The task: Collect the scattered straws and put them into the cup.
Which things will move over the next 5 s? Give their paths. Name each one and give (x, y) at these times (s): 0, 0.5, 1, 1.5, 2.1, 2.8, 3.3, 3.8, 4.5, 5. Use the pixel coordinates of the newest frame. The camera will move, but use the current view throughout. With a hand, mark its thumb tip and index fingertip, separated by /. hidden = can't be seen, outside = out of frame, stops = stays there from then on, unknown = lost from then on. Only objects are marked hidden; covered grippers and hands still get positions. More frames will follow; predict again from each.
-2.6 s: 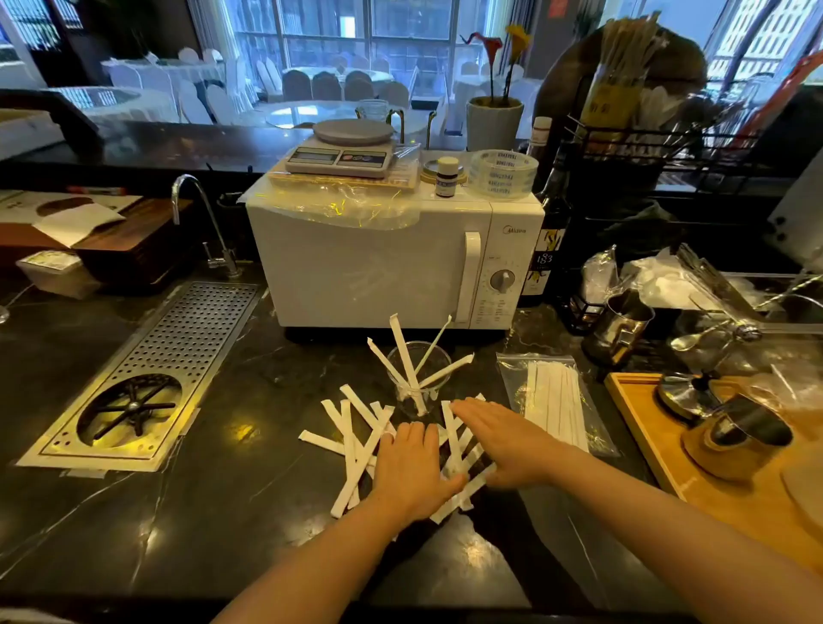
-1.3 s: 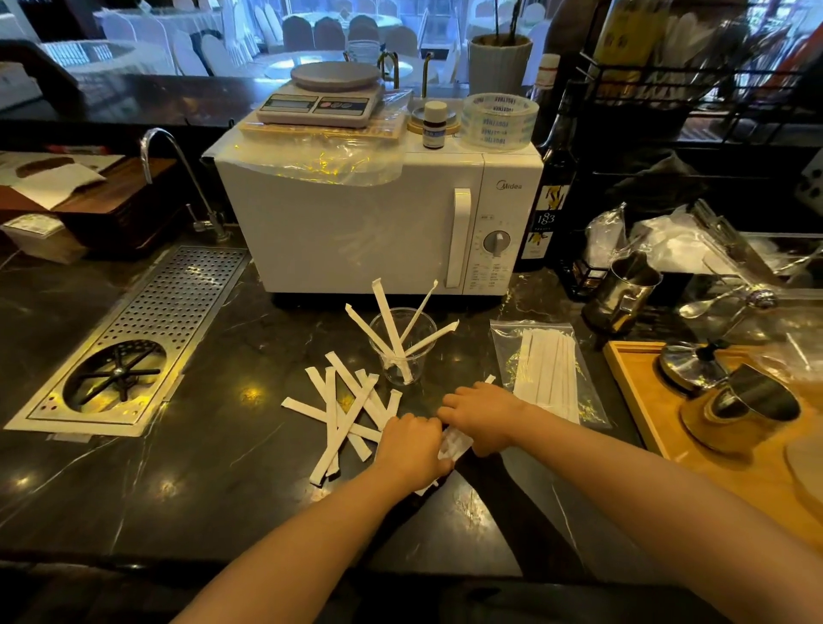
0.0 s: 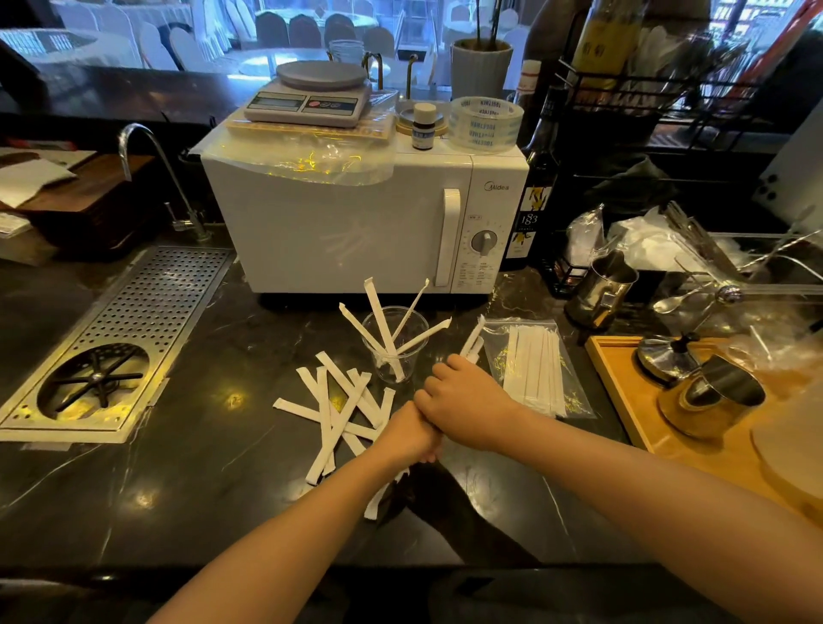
bunch of paper-wrapped straws: (392, 422) (366, 408) (316, 412) (312, 413) (306, 399) (297, 390) (290, 347) (294, 315) (297, 366) (299, 376)
left hand: (429, 432)/(438, 445) (372, 382)/(378, 383) (286, 352)/(289, 375) (281, 357)/(281, 380) (279, 364)/(279, 386) (276, 361)/(269, 387) (283, 341)/(274, 359) (311, 340)/(311, 319) (317, 362)/(322, 339) (319, 374)/(319, 351)
right hand: (421, 395)/(423, 388) (372, 393)/(347, 366) (345, 399)/(378, 376) (327, 417)/(394, 397) (325, 430)/(359, 404) (342, 423)/(350, 412) (300, 364)/(310, 364) (282, 347)/(286, 322) (285, 389)/(283, 346) (271, 396)/(288, 350)

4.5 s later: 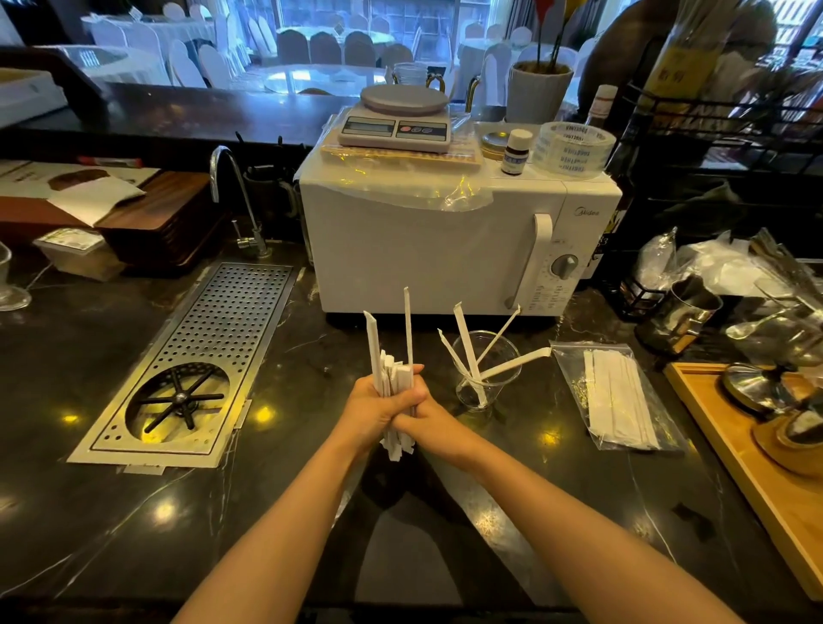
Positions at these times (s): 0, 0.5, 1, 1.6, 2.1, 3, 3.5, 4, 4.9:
bunch of paper-wrapped straws: (395, 392) (397, 403) (400, 404) (504, 281) (505, 312) (491, 353) (499, 348) stops
left hand: (421, 390)/(424, 366) (421, 402)/(422, 379) (427, 379)/(435, 371) (519, 252)/(528, 240) (520, 285)/(522, 273) (477, 304)/(479, 282) (483, 326)/(475, 288) (526, 294)/(512, 250) (609, 368)/(568, 348)
right hand: (386, 417)/(380, 372) (373, 424)/(382, 376) (387, 407)/(376, 381) (470, 273)/(460, 264) (479, 303)/(469, 285) (483, 316)/(479, 299) (478, 325)/(481, 289) (533, 294)/(548, 254) (633, 373)/(658, 352)

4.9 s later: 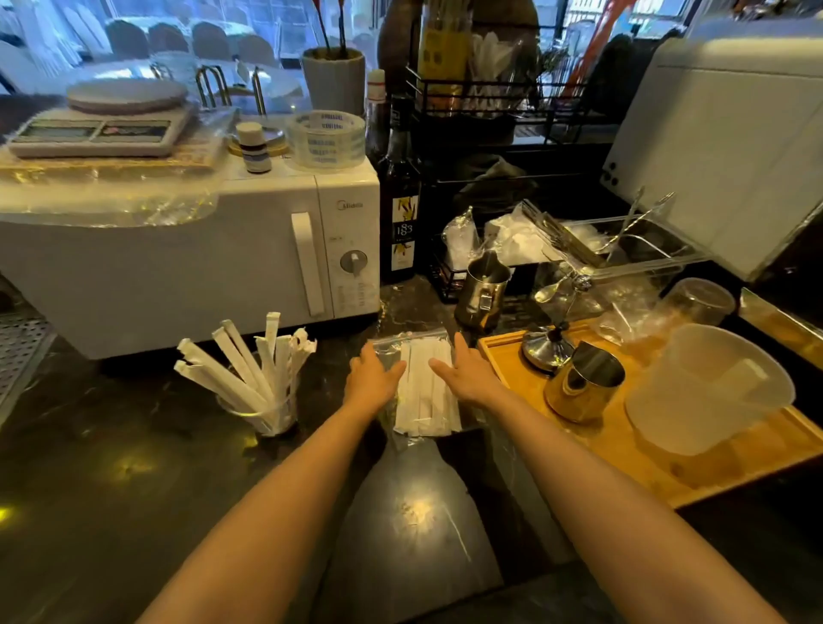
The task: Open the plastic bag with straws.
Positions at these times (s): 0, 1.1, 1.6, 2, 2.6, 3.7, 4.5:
clear plastic zip bag: (422, 383) (423, 377) (417, 372) (408, 392) (380, 407) (365, 419) (360, 423)
bundle of white wrapped straws: (426, 383) (430, 377) (417, 383) (409, 406) (375, 427) (356, 445) (352, 451)
left hand: (405, 361)/(373, 347) (419, 373)/(418, 365) (405, 333)/(411, 332) (397, 330)/(401, 337) (397, 342)/(393, 358) (397, 333)/(396, 363) (393, 338)/(393, 365)
right hand: (428, 361)/(458, 333) (432, 386)/(437, 378) (440, 340)/(446, 332) (439, 330)/(440, 329) (400, 334)/(406, 314) (373, 359)/(373, 366) (382, 355)/(373, 369)

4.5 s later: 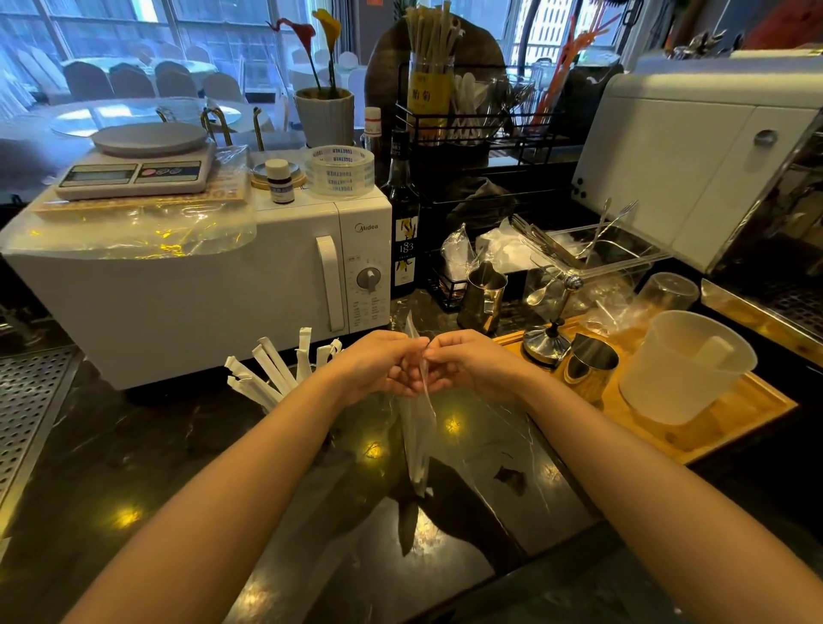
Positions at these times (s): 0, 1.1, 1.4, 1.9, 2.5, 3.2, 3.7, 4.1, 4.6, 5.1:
clear plastic zip bag: (417, 409) (418, 409) (417, 410) (416, 413) (412, 417) (409, 405) (417, 417) (411, 399) (450, 428) (447, 407)
bundle of white wrapped straws: (418, 430) (418, 430) (417, 430) (416, 431) (412, 438) (403, 415) (420, 426) (403, 417) (441, 431) (457, 388)
left hand: (428, 338)/(431, 361) (428, 345)/(432, 362) (422, 344)/(431, 362) (426, 352)/(433, 374) (423, 340)/(429, 362) (383, 357)/(380, 371) (372, 358)/(362, 364) (408, 339)/(398, 347) (490, 362)/(490, 354) (413, 307)/(414, 302)
right hand: (419, 354)/(414, 366) (414, 342)/(416, 363) (415, 348)/(417, 365) (419, 360)/(416, 376) (417, 351)/(418, 368) (449, 370)/(460, 381) (477, 375)/(488, 387) (476, 364)/(465, 390) (460, 369)/(410, 405) (452, 393)/(430, 378)

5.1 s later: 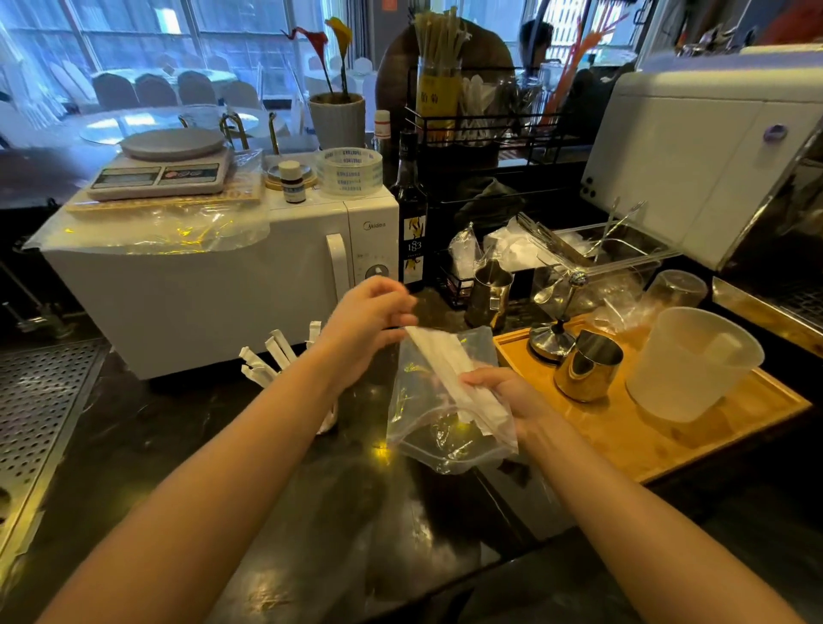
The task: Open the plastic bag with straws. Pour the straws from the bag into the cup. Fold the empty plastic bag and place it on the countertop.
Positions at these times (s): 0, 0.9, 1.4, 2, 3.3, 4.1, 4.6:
clear plastic zip bag: (449, 396) (302, 284) (277, 314) (282, 328) (334, 218) (443, 314) (439, 379)
bundle of white wrapped straws: (459, 378) (305, 268) (276, 302) (293, 361) stops
left hand: (415, 298)/(416, 293) (304, 269)/(300, 237) (277, 304)/(270, 272) (276, 313)/(279, 291) (318, 184)/(318, 185) (415, 305)/(415, 323) (405, 379)/(407, 355)
right hand: (454, 382)/(433, 368) (303, 272)/(293, 240) (279, 306)/(269, 271) (287, 310)/(275, 289) (381, 217)/(375, 212) (487, 304)/(482, 326) (473, 365)/(469, 346)

